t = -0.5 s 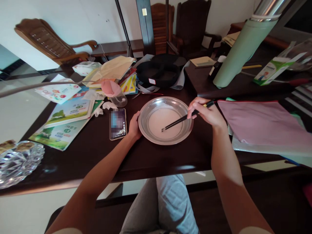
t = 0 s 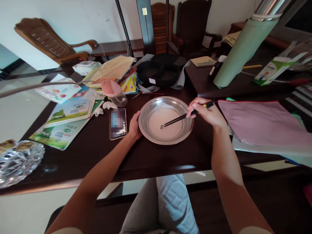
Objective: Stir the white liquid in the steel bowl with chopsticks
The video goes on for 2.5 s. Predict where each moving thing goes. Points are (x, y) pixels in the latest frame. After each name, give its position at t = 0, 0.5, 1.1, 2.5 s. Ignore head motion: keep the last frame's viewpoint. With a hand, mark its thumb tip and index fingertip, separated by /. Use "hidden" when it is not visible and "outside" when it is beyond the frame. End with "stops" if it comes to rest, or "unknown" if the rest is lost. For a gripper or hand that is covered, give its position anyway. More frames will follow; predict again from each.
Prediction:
pair of black chopsticks: (187, 116) (184, 115) (183, 111) (181, 113)

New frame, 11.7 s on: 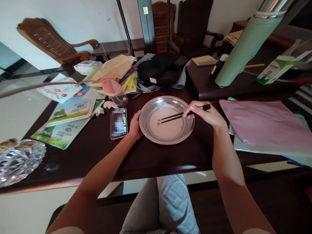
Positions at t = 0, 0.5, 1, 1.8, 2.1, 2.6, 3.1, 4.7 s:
pair of black chopsticks: (184, 114) (183, 113) (185, 110) (182, 115) (194, 114) (190, 115) (186, 115) (196, 111)
right hand: (189, 104)/(186, 115) (187, 104)/(185, 114) (189, 102)/(186, 112) (186, 106)/(184, 117) (196, 100)/(193, 111) (193, 103)/(190, 113) (191, 104)/(187, 115) (199, 97)/(196, 110)

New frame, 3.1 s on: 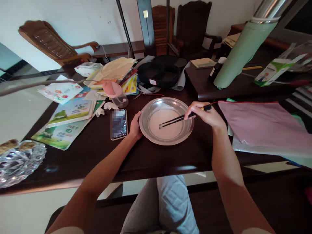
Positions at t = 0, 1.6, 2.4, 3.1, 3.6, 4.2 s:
pair of black chopsticks: (185, 116) (195, 112) (181, 115) (195, 113) (195, 114) (182, 116)
right hand: (190, 106)/(187, 116) (198, 99)/(195, 111) (186, 106)/(183, 116) (198, 99)/(195, 111) (198, 100)/(195, 112) (188, 105)/(184, 116)

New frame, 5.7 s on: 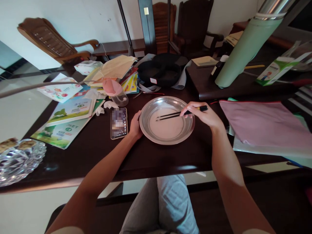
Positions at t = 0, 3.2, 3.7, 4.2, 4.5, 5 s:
pair of black chopsticks: (182, 113) (193, 116) (191, 116) (188, 117) (194, 115) (192, 117)
right hand: (187, 105)/(184, 115) (196, 102)/(193, 113) (194, 103)/(190, 115) (191, 105)/(188, 117) (196, 102)/(193, 114) (194, 103)/(191, 116)

